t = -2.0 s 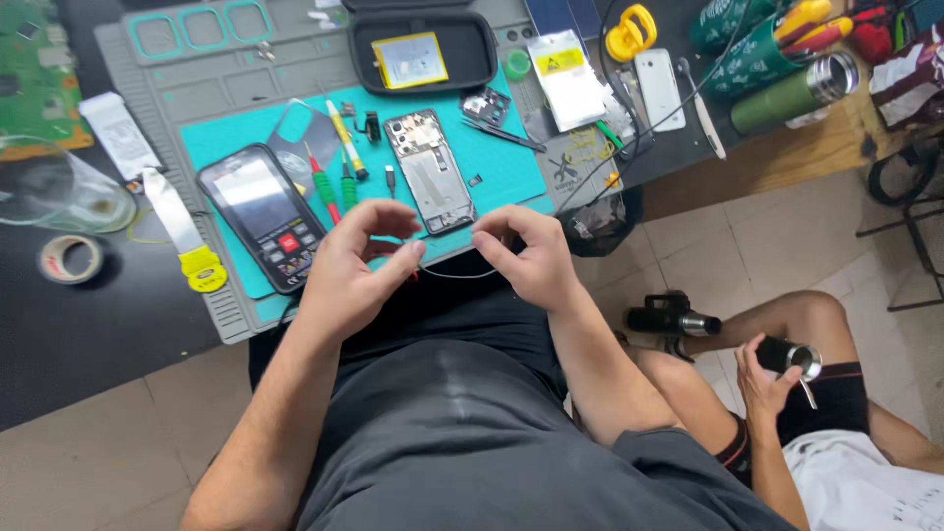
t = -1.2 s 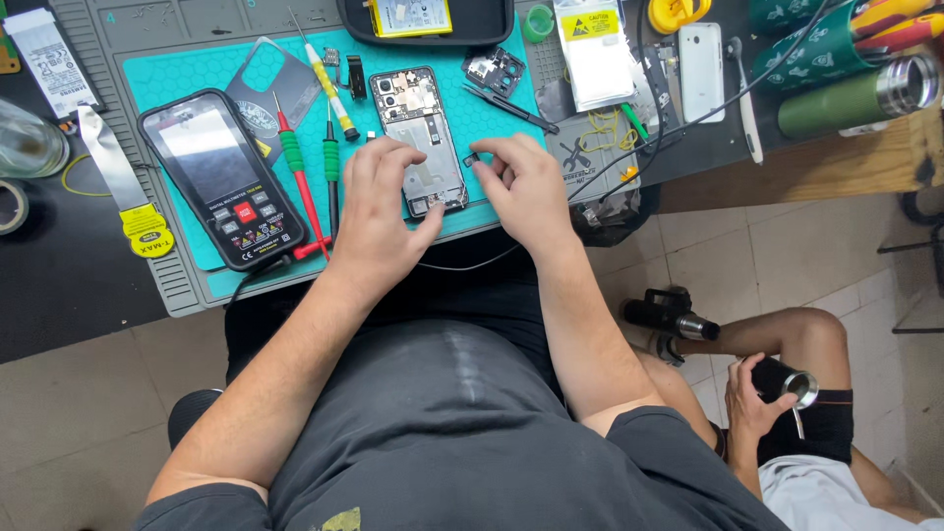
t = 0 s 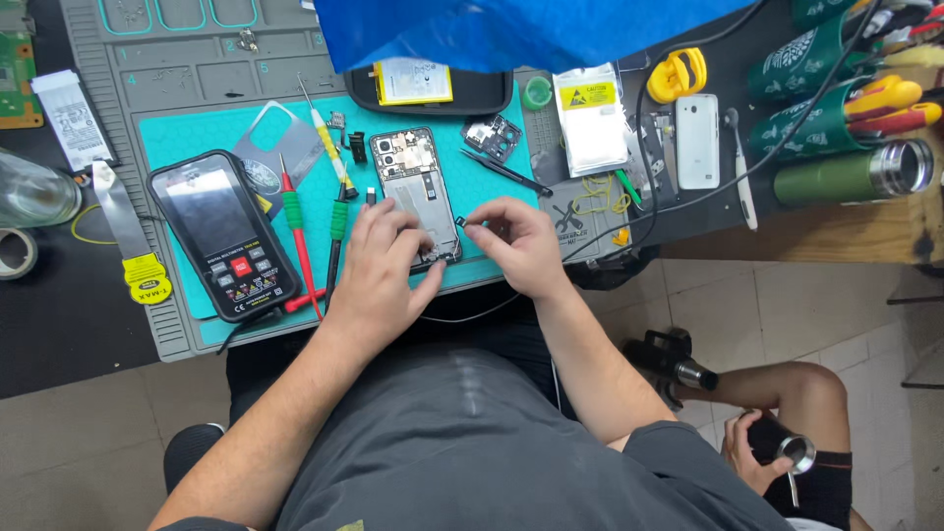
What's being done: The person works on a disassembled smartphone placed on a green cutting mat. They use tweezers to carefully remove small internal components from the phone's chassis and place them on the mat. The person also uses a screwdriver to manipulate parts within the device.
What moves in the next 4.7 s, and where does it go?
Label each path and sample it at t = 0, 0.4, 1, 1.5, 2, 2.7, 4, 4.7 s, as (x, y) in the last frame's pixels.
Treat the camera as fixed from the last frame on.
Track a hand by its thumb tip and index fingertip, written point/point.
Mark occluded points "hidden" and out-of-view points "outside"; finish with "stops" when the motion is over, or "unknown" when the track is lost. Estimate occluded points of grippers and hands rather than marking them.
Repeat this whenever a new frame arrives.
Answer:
right hand: (471, 227)/(470, 218) (480, 215)/(475, 214) (478, 220)/(473, 221) (477, 222)/(471, 221) (481, 226)/(471, 221) (466, 267)/(459, 247) (454, 257)/(459, 232) (467, 247)/(460, 234)

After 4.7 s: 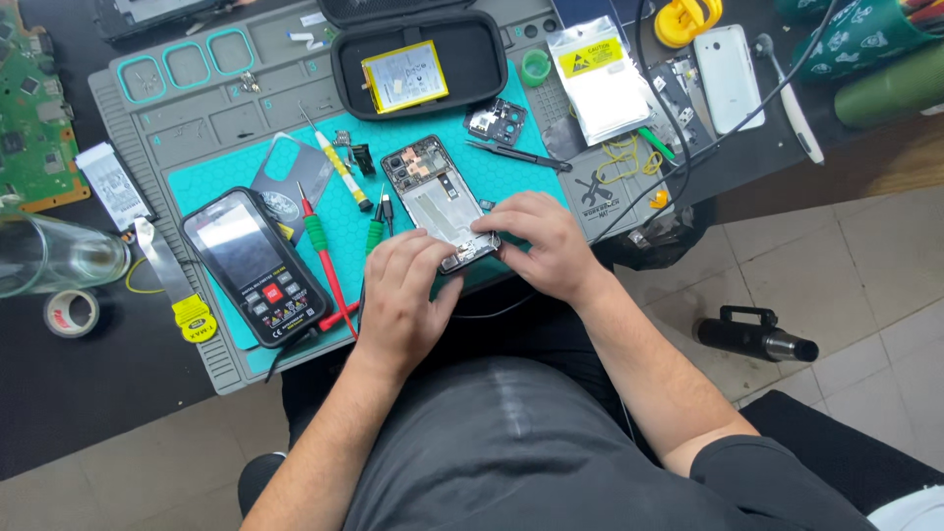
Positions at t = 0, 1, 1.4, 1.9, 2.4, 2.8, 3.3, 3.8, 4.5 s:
right hand: (483, 241)/(472, 229) (505, 219)/(473, 209) (504, 218)/(474, 216) (503, 218)/(475, 217) (494, 226)/(473, 210) (490, 219)/(475, 213) (485, 215)/(481, 216) (482, 218)/(483, 215) (472, 229)/(477, 216)

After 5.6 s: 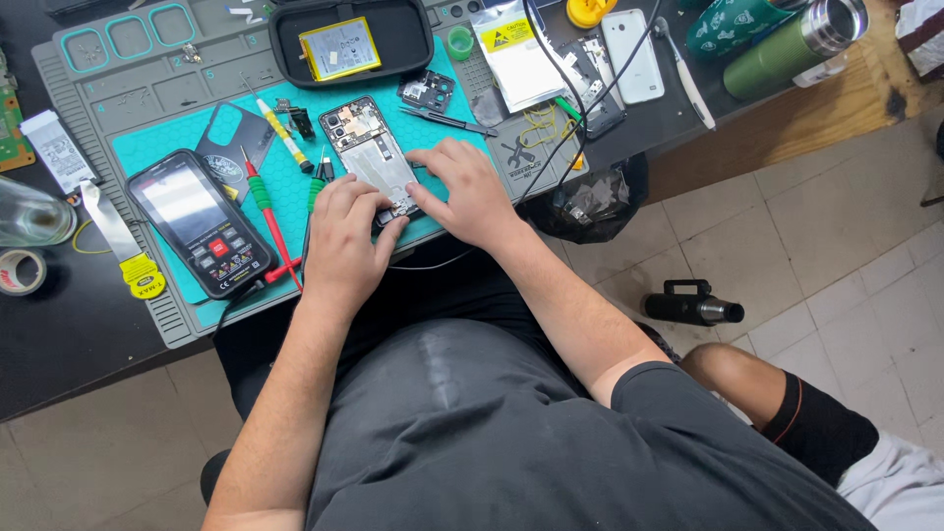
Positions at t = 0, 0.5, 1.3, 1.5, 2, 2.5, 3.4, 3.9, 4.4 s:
disassembled smartphone chassis: (373, 159) (373, 159) (377, 172) (380, 168) (371, 170) (376, 183) (381, 186) (390, 187) (395, 196)
black tweezers: (448, 121) (448, 121) (448, 121) (448, 121) (448, 121) (448, 121) (438, 125) (436, 125) (441, 139)
left hand: (405, 217)/(386, 206) (404, 222)/(391, 205) (402, 229)/(385, 208) (403, 234)/(386, 212) (395, 231)/(376, 218) (396, 244)/(377, 231) (396, 188)/(350, 143) (404, 192)/(351, 137) (418, 215)/(355, 137)
right hand: (408, 185)/(406, 159) (406, 184)/(404, 152) (407, 193)/(399, 149) (407, 195)/(401, 152) (403, 198)/(396, 159) (410, 205)/(402, 167) (438, 129)/(435, 118) (444, 129)/(438, 123) (444, 147)/(436, 147)

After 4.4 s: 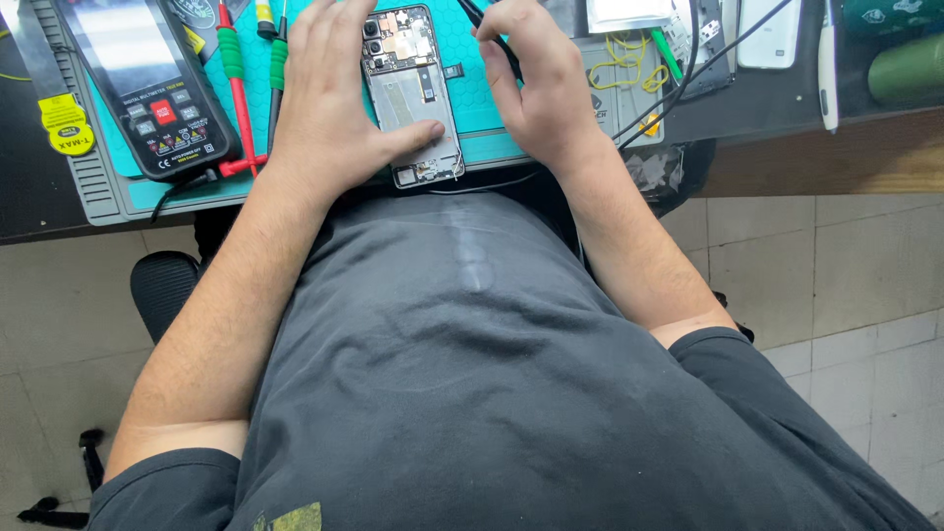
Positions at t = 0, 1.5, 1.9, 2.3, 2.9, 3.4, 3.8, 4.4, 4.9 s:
disassembled smartphone chassis: (411, 96) (415, 107) (414, 117) (419, 118) (410, 109) (411, 111) stops
black tweezers: (491, 32) (474, 40) (475, 40) (481, 32) (480, 31) (486, 31) (492, 16) outside outside
left hand: (435, 130)/outside (425, 119)/(373, 5) (425, 124)/(374, 11) (421, 116)/(378, 16) (411, 97)/(378, 14) (409, 97)/(375, 21) (407, 95)/(374, 21) (425, 112)/(381, 26) (424, 118)/(379, 22)
right hand: (492, 43)/(481, 38) (444, 37)/(434, 29) (436, 41)/(432, 33) (448, 30)/(449, 25) (448, 30)/(449, 22) (462, 39)/(460, 17) (468, 17)/(464, 4) outside (495, 2)/outside

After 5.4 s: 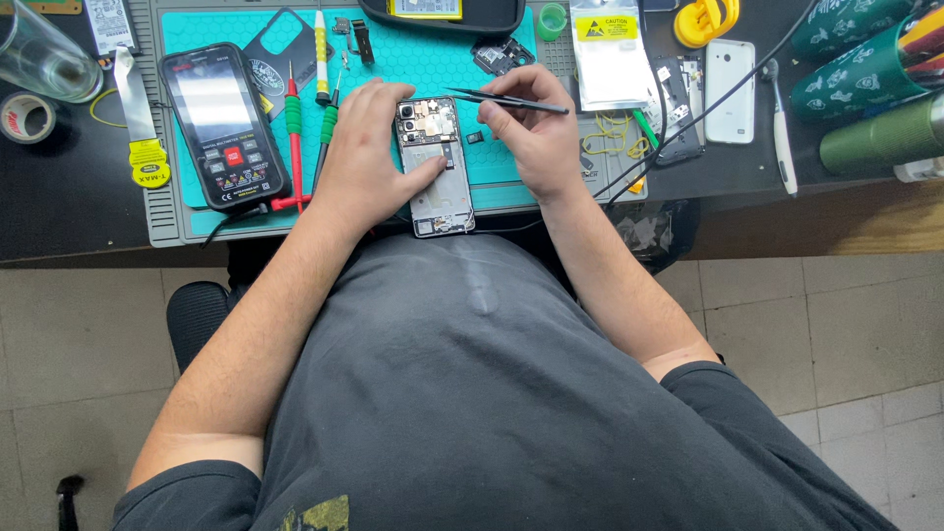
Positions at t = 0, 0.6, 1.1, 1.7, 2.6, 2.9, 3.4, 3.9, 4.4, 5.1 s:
right hand: (480, 107)/(494, 93) (486, 102)/(484, 98) (486, 106)/(481, 97) (492, 112)/(482, 101) (488, 108)/(492, 94) (516, 82)/(517, 81) (511, 82)/(508, 86) (504, 89)/(501, 87) (507, 88)/(505, 83) (514, 92)/(514, 82)

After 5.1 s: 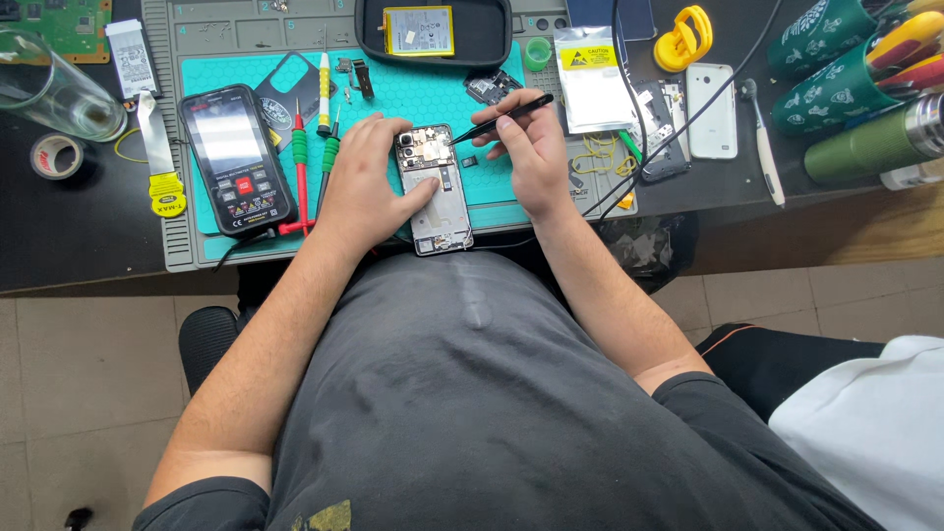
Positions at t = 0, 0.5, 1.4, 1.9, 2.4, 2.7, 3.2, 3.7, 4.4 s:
black tweezers: (499, 119) (499, 120) (555, 128) (483, 134) (534, 93) (517, 135) (501, 140) (504, 140) (510, 135)
left hand: (433, 181)/(411, 131) (431, 176)/(420, 137) (418, 222)/(422, 158) (441, 236)/(435, 173) (440, 232)/(436, 165) (447, 227)/(422, 155) (446, 223)/(433, 161) (443, 225)/(434, 162) (443, 220)/(420, 155)
right hand: (503, 119)/(503, 110) (483, 135)/(498, 106) (547, 116)/(544, 96) (469, 161)/(466, 156) (520, 90)/(486, 99) (534, 112)/(503, 135) (482, 154)/(495, 134) (483, 155)/(493, 137) (492, 142)/(506, 127)

